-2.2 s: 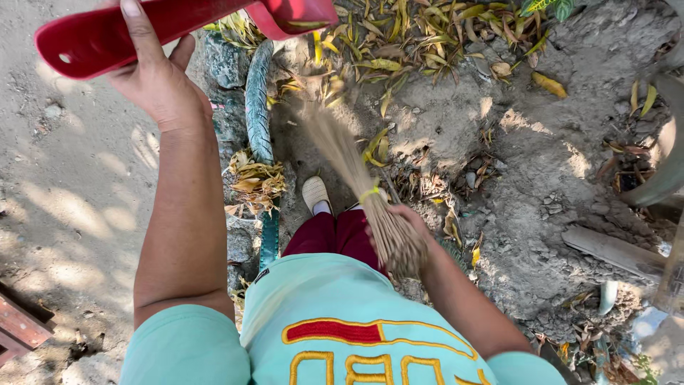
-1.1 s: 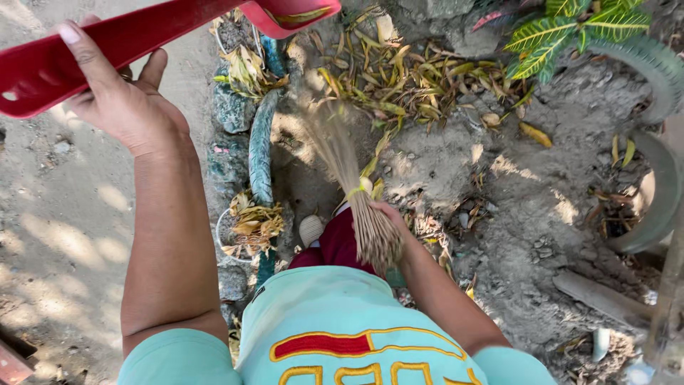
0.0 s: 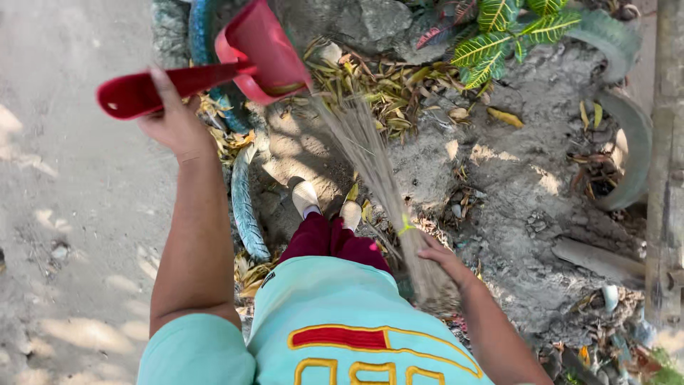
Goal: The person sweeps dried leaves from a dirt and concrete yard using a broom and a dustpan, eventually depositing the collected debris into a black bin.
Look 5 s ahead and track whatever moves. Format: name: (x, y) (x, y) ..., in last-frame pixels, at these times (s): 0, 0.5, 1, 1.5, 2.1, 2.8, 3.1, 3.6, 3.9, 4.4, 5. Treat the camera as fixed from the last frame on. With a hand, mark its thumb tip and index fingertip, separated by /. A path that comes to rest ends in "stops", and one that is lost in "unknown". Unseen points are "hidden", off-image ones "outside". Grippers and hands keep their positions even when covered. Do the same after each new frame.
red long-handled dustpan: (230, 70) (276, 83) (333, 96) (332, 98) (316, 132) (319, 157) (319, 151) (292, 139) (296, 129) (326, 109) (318, 113)
stick broom with yellow tie: (387, 198) (535, 195) (478, 133) (485, 167) (395, 213) (406, 310) (418, 327) (419, 268) (460, 240) (515, 114) (478, 142)
pile of dried leaves: (379, 88) (379, 88) (379, 88) (379, 88) (361, 97) (328, 116) (330, 93) stops
left hand: (154, 75)/(149, 76) (235, 69)/(227, 70) (307, 102)/(297, 100) (319, 104)/(309, 98) (311, 144)/(307, 135) (316, 169)/(312, 158) (314, 172)/(312, 159) (282, 137)/(266, 129) (265, 140)/(248, 139) (301, 129)/(286, 122) (309, 123)/(298, 119)
right hand: (423, 252)/(417, 233) (535, 229)/(528, 227) (477, 149)/(478, 152) (483, 193)/(472, 206) (392, 235)/(389, 233) (417, 327)/(403, 331) (435, 366)/(416, 363) (444, 297)/(419, 297) (483, 288)/(462, 279) (509, 123)/(497, 132) (483, 160)/(481, 174)

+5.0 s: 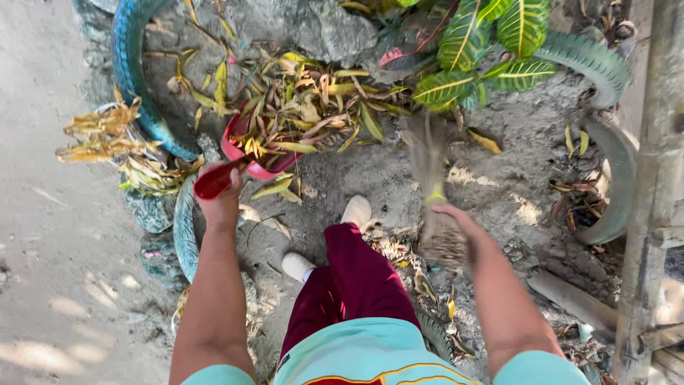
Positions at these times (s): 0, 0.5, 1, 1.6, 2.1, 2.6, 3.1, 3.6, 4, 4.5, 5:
red long-handled dustpan: (248, 158) (254, 201) (247, 200) (248, 201) (247, 208) (260, 197) (257, 217) (259, 222) (248, 230) (247, 229) (254, 225)
stick broom with yellow tie: (435, 190) (391, 205) (273, 140) (332, 180) (439, 243) (391, 211) (368, 230) (368, 192) (390, 228) (359, 227) (381, 215)
pile of dried leaves: (299, 107) (257, 145) (274, 125) (281, 137) (290, 145) (295, 137) (285, 153) (266, 165) (248, 186) (243, 175) (261, 173)
left hand: (235, 171)/(222, 166) (237, 215)/(224, 217) (231, 226)/(217, 227) (236, 220)/(223, 218) (242, 221)/(229, 216) (245, 214)/(232, 209) (259, 229)/(249, 221) (248, 229)/(236, 221) (248, 233)/(235, 227) stops
right hand: (437, 215)/(439, 224) (428, 264)/(424, 211) (329, 191)/(323, 155) (344, 217)/(354, 188) (452, 280)/(453, 266) (398, 235)/(407, 213) (372, 263)/(374, 251) (363, 229)/(377, 201) (423, 268)/(429, 231) (385, 263)/(387, 226) (397, 249)/(410, 219)

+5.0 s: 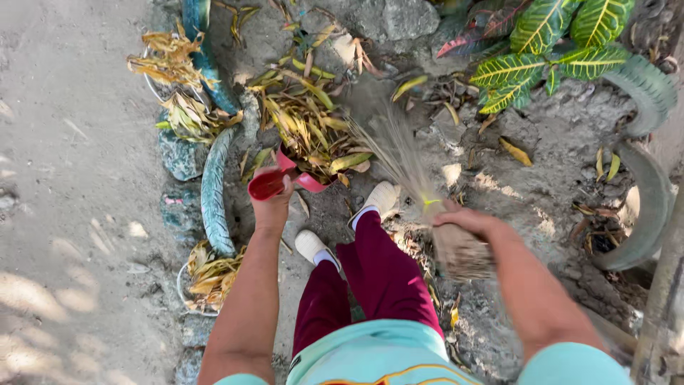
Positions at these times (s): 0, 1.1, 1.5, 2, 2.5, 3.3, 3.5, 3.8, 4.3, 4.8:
red long-handled dustpan: (296, 173) (287, 174) (282, 177) (292, 181) (290, 190) (291, 210) (283, 214) (245, 239) (137, 340) outside
stick broom with yellow tie: (422, 187) (325, 116) (425, 183) (401, 200) (367, 220) (377, 254) (384, 251) (373, 259) (277, 301) outside
pile of dried leaves: (308, 126) (301, 140) (313, 147) (309, 139) (305, 149) (288, 157) (266, 156) (204, 177) (42, 310) outside
left hand: (288, 181)/(278, 173) (288, 185)/(278, 179) (287, 190)/(274, 175) (273, 179)/(283, 184) (281, 217)/(290, 216) (291, 255)/(301, 251) (286, 270)/(298, 256) (265, 303)/(274, 263) outside/(179, 336) outside
right hand: (438, 219)/(449, 197) (359, 175)/(365, 135) (450, 218)/(457, 188) (411, 236)/(421, 212) (363, 253)/(385, 223) (391, 324)/(406, 266) (406, 333)/(419, 262) (412, 348)/(420, 267) (351, 376)/(327, 288) outside

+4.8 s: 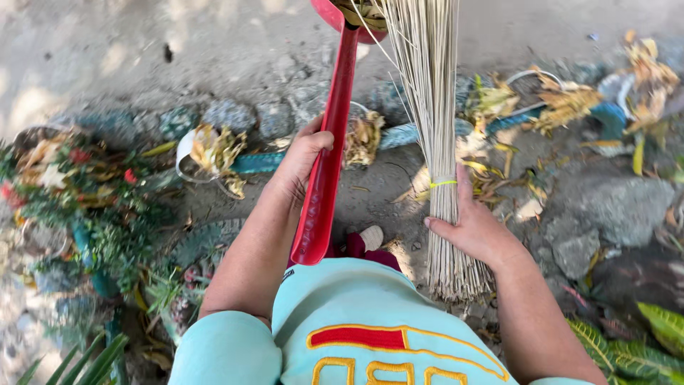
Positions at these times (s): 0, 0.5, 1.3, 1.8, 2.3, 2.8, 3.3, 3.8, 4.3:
red long-handled dustpan: (340, 86) (124, 78) outside outside outside outside outside outside outside
stick broom with yellow tie: (440, 144) (241, 92) (81, 13) outside outside outside outside outside outside
pile of dried leaves: (360, 13) (93, 0) outside outside outside outside outside outside outside
left hand: (330, 145)/(342, 119) (147, 141)/(150, 108) (35, 115)/(40, 99) outside outside outside outside outside outside
right hand: (429, 224)/(466, 163) (270, 161)/(277, 87) (137, 50)/outside outside outside outside outside outside outside

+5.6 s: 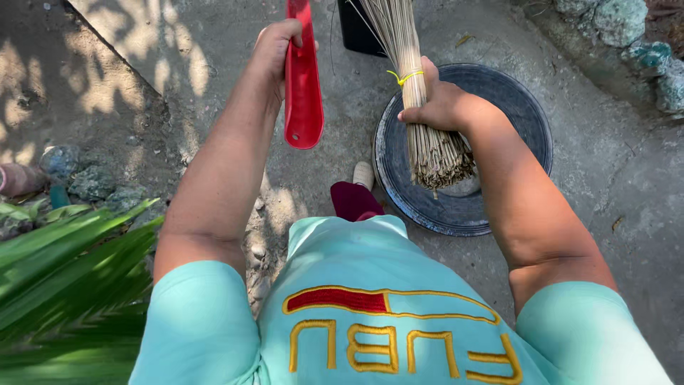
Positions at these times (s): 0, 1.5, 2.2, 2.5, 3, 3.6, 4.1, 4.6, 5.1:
red long-handled dustpan: (301, 53) outside outside outside (228, 46) (229, 53) (202, 70) (200, 31) (182, 21)
stick broom with yellow tie: (411, 80) outside (423, 39) (397, 71) (370, 112) (306, 115) (260, 50) (273, 13) outside
left hand: (300, 39)/(307, 36) outside outside outside (216, 67)/(223, 70) (220, 60)/(223, 67) (182, 71)/(187, 79) (179, 32)/(184, 35) (147, 32)/(153, 38)
right hand: (404, 121)/(429, 55) outside (409, 111)/(437, 88) (411, 150)/(420, 122) (378, 129)/(376, 144) (315, 134)/(303, 143) (261, 58)/(256, 74) (266, 21)/(271, 29) outside

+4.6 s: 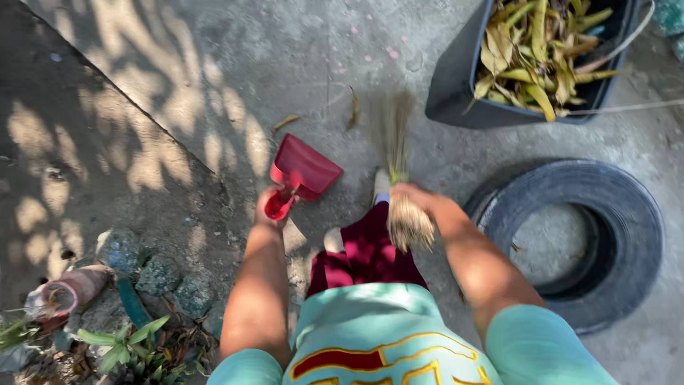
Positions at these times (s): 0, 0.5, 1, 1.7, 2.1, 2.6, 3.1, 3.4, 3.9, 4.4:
red long-handled dustpan: (299, 176) (279, 170) (235, 146) outside outside outside outside outside outside (478, 86)
stick broom with yellow tie: (399, 171) (393, 115) (320, 124) outside outside outside outside outside (283, 72) (283, 92)
left hand: (277, 184)/(281, 184) (245, 197)/(251, 200) (233, 147)/(238, 148) outside outside outside outside outside outside (458, 69)/(493, 85)
right hand: (395, 189)/(393, 184) (430, 136)/(417, 111) (345, 142)/(337, 129) outside outside outside outside outside (206, 32)/(249, 82) (271, 98)/(270, 80)

